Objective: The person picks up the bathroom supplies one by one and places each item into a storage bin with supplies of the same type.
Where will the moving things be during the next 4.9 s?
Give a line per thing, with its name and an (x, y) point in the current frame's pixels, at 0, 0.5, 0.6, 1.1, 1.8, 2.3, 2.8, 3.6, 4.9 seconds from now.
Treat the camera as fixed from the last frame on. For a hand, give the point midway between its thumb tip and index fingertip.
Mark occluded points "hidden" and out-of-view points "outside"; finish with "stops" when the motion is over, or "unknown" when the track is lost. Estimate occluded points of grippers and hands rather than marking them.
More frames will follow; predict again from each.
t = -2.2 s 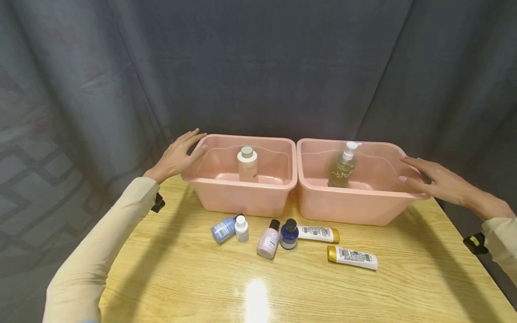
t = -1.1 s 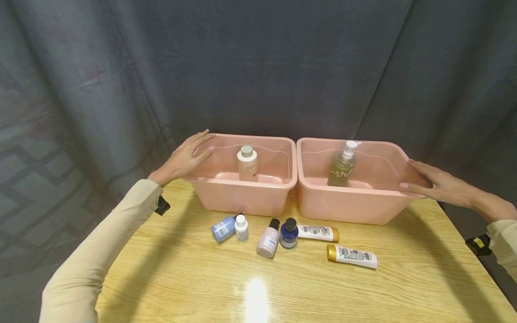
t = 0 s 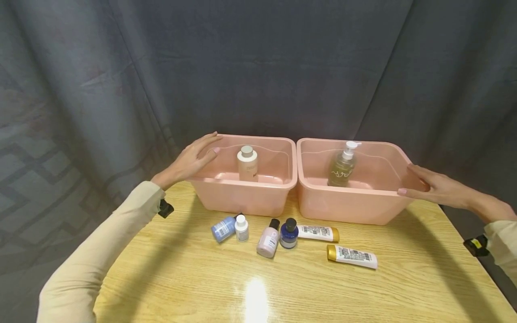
left hand: (222, 143) (226, 147) (226, 146) (229, 148) (233, 152) (237, 155) (240, 156) (244, 160) (255, 166)

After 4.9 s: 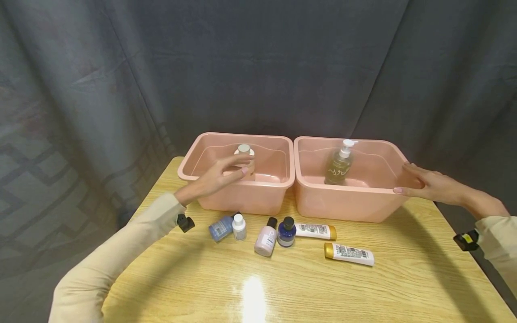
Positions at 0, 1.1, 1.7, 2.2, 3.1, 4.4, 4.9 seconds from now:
left hand: (253, 165) (267, 173) (273, 182) (278, 189) (290, 204) (300, 220) (301, 221)

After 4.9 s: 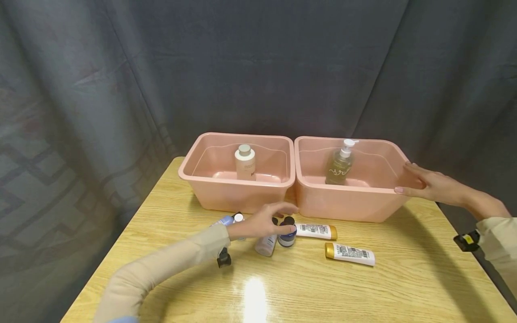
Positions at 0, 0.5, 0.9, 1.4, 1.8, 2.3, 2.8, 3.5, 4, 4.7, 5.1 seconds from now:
dark blue bottle with black cap: (287, 234) (287, 234) (287, 234) (286, 233) (287, 233) (287, 234) (290, 233) (294, 227) (299, 221) (302, 217) (301, 215)
left hand: (301, 221) (298, 223) (297, 225) (295, 227) (296, 227) (297, 229) (299, 226) (302, 216) (305, 208) (307, 203) (307, 202)

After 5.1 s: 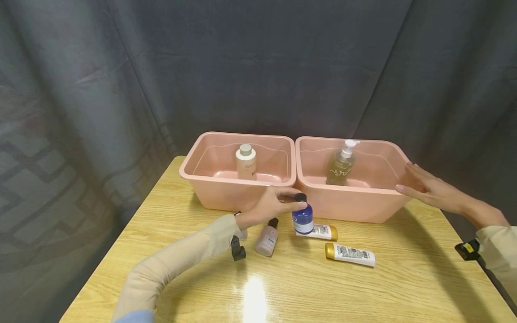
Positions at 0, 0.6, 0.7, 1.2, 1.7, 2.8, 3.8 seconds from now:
dark blue bottle with black cap: (302, 215) (302, 215) (302, 214) (305, 211) (311, 204) (319, 182) (331, 164)
left hand: (308, 202) (307, 201) (307, 200) (310, 197) (314, 188) (319, 164) (329, 144)

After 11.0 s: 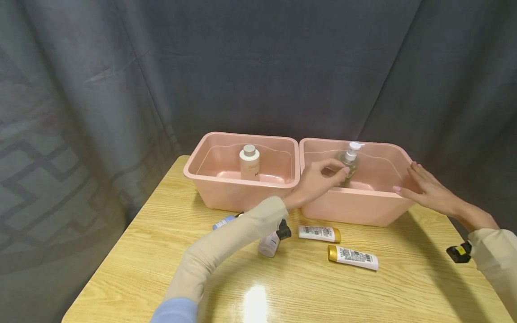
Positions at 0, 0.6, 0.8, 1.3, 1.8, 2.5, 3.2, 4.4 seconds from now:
left hand: (352, 171) (355, 182) (355, 185) (353, 197) (353, 210) (346, 221) (335, 227) (311, 239)

